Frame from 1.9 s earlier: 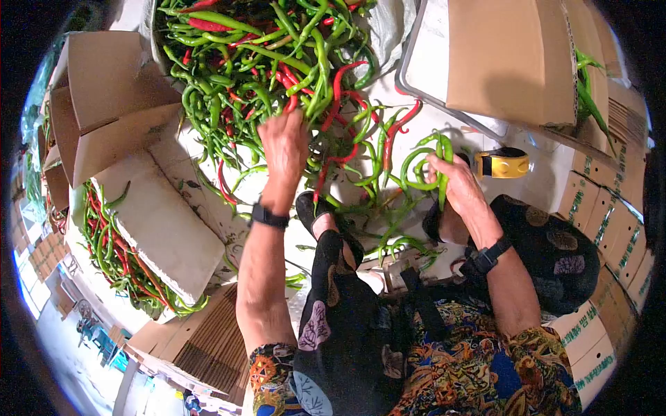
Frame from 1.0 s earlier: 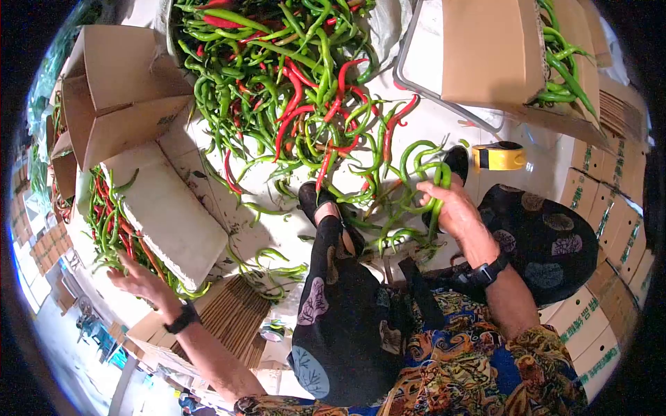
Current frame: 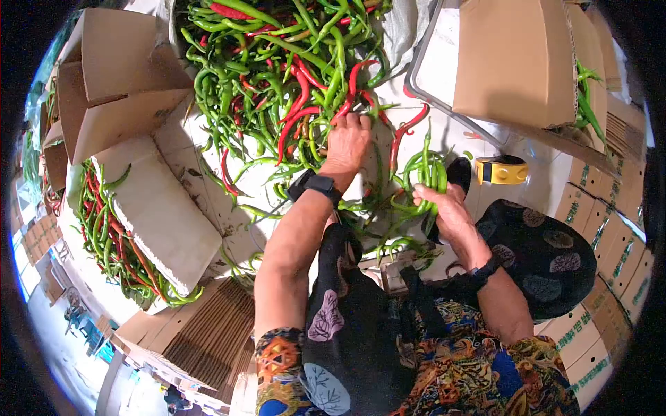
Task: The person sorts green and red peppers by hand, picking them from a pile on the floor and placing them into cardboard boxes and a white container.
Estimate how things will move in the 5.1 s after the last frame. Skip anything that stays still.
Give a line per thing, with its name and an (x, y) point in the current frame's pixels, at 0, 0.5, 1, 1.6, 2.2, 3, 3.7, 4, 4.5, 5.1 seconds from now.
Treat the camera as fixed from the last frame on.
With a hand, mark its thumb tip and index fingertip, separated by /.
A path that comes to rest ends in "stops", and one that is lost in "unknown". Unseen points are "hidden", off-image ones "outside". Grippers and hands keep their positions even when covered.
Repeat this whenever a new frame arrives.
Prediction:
bunch of green peppers: (427, 182) (423, 170) (417, 185) (413, 187) (414, 186) (393, 193) (398, 191) (416, 218) (469, 256) (506, 295)
curved green pepper: hidden hidden hidden (307, 149) (285, 153) (330, 181) (123, 286) (186, 300) outside (465, 310)
straight red pepper: (326, 172) (326, 172) (326, 172) (326, 172) (341, 149) (349, 142) (349, 142) (349, 142) (349, 142) hidden
left hand: (362, 133)/(359, 121) (409, 176)/(404, 178) (336, 170)/(328, 161) (319, 154)/(295, 151) (306, 165)/(305, 159) (339, 208)/(341, 190) (132, 291)/(134, 272) (161, 290)/(168, 265) outside (488, 323)/(462, 268)
right hand: (419, 187)/(418, 182) (412, 190)/(413, 172) (415, 191)/(409, 180) (414, 189)/(407, 181) (411, 188)/(408, 182) (388, 208)/(380, 180) (403, 214)/(408, 200) (416, 221)/(408, 198) (476, 256)/(463, 220) (513, 315)/(506, 282)

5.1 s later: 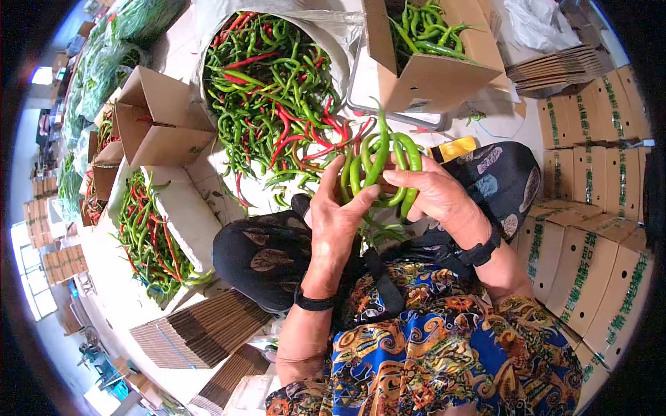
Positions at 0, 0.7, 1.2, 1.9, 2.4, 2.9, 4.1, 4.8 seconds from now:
bunch of green peppers: (383, 166) (383, 169) (391, 181) (430, 192) (395, 188) (395, 113) (375, 24) hidden
left hand: (378, 191)/(342, 157) (378, 207)/(369, 174) (371, 196)/(361, 176) (303, 189)/(284, 160) (384, 215)/(346, 167) (410, 114)/(365, 49) (279, 230)/(282, 223) (326, 186)/(323, 179)
right hand: (390, 174)/(375, 155) (388, 187)/(380, 188) (400, 185)/(387, 175) (464, 160)/(447, 167) (447, 154)/(419, 152) (470, 197)/(437, 178) (379, 111)/(367, 118) (333, 174)/(335, 179)

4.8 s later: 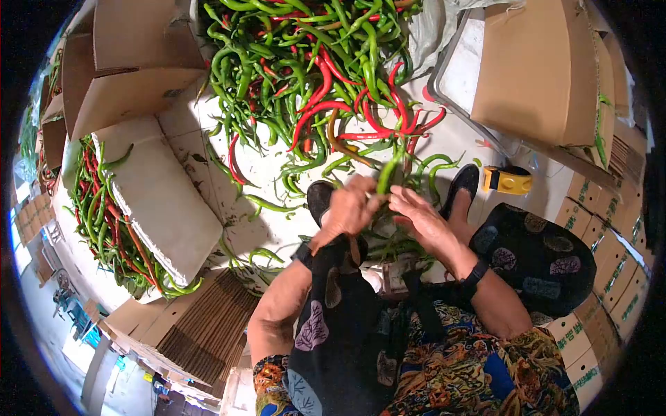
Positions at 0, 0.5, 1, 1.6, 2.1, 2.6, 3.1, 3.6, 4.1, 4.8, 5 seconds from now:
bunch of green peppers: (387, 177) (434, 191) (429, 191) (418, 185) (417, 177) (430, 185) (437, 193) (443, 185) (437, 181) (434, 181) (428, 182)
curved red pepper: (311, 112) (311, 112) (311, 112) (339, 100) (328, 110) (313, 123) (96, 236) hidden hidden hidden hidden
straight red pepper: (364, 135) (364, 135) (364, 135) (364, 135) (364, 135) (364, 135) (364, 135) (444, 142) (436, 138) (429, 143) (429, 143)
brownish-green pepper: (337, 144) (337, 144) (340, 123) (402, 131) (402, 131) (402, 131) (402, 131) (378, 121) (379, 134) (380, 151) (380, 151)
left hand: (377, 199)/(374, 188) (355, 195)/(360, 187) (346, 144)/(336, 133) (340, 124)/(337, 103) (360, 99)/(353, 92) (303, 173)/(299, 169) (207, 232)/(203, 222) (409, 136)/(411, 123) (416, 121)/(416, 104) (332, 137)/(326, 122) (299, 142)/(279, 126)
right hand: (398, 195)/(390, 192) (428, 184)/(429, 187) (423, 186)/(422, 187) (413, 188)/(410, 191) (412, 189)/(407, 191) (427, 185)/(423, 187) (434, 185)/(432, 187) (437, 185)/(434, 186) (433, 184)/(430, 185) (427, 181)/(424, 183) (423, 183)/(420, 185)

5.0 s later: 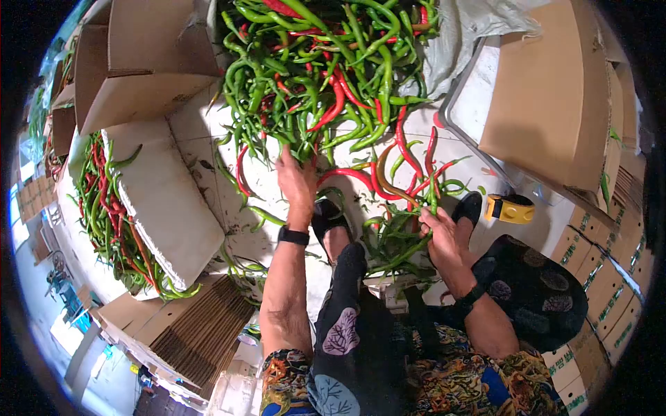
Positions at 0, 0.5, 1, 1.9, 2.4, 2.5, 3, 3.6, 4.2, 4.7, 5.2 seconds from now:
bunch of green peppers: (430, 210) (413, 213) (427, 204) (414, 206) (430, 200) (427, 202) (422, 201) (436, 204) (446, 209) (562, 312) (569, 342)
hooked red pepper: (346, 173) (380, 228) (385, 219) (385, 219) (385, 219) (385, 219) (385, 219) (385, 219) (385, 219) hidden hidden
curled green pepper: hidden hidden hidden hidden hidden hidden hidden hidden (391, 190) (579, 252) (568, 317)
long green pepper: hidden hidden hidden hidden (305, 132) (309, 135) (388, 153) hidden hidden hidden hidden
left hand: (306, 161)/(287, 144) (362, 205)/(366, 198) (313, 138)/(295, 130) (380, 226)/(381, 219) (302, 134)/(309, 137) (304, 147)/(320, 146) (374, 180)/(393, 180) (359, 140)/(353, 123) (384, 225)/(390, 205) (525, 327)/(593, 287) (529, 368)/(562, 351)
right hand: (425, 211)/(422, 212) (414, 206)/(405, 201) (415, 200)/(416, 199) (400, 214)/(401, 204) (438, 198)/(426, 187) (433, 202)/(419, 192) (418, 196)/(412, 189) (432, 204)/(430, 197) (448, 221)/(439, 200) (556, 337)/(561, 272) (566, 355)/(573, 319)

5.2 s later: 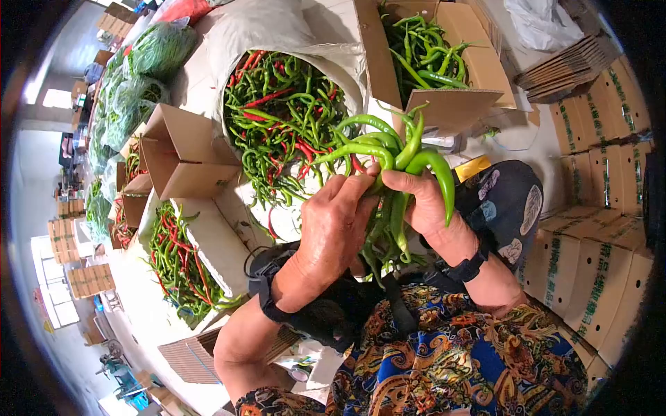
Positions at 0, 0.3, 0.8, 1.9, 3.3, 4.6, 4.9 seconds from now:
bunch of green peppers: (401, 168) (410, 184) (393, 197) (384, 224) (408, 213) (369, 234) (407, 228)
curled green pepper: (359, 152) (337, 173) (131, 248) hidden hidden hidden hidden
left hand: (369, 199)/(374, 169) (316, 217)/(323, 202) (144, 289)/(142, 283) (139, 278)/(141, 259) (326, 232)/(342, 222) (338, 219)/(346, 211) (313, 230)/(316, 222)
right hand: (391, 172)/(383, 153) (414, 174)/(396, 167) (395, 190)/(377, 181) (386, 239)/(363, 218) (395, 208)/(384, 198) (372, 253)/(376, 245) (408, 223)/(390, 198)

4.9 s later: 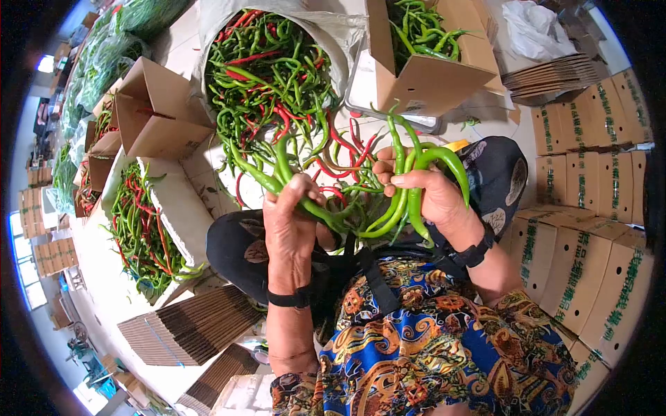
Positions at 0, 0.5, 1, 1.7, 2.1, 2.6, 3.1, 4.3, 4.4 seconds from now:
bunch of green peppers: (404, 185) (367, 180) (357, 190) (359, 193) (350, 176) (322, 147) outside (403, 45) (403, 45)
left hand: (299, 179)/(300, 172) (388, 191)/(371, 170) (326, 182)/(327, 167) (316, 202)/(336, 168) (401, 198)/(372, 167) (381, 145)/(368, 121) outside (326, 185)/(330, 176) (325, 189)/(329, 181)
right hand: (404, 180)/(384, 154) (381, 162)/(365, 162) (406, 156)/(385, 141) (418, 156)/(391, 142) (384, 169)/(355, 155) (425, 201)/(402, 174) (507, 165)/(483, 168) (370, 162)/(371, 162) (376, 160)/(375, 161)

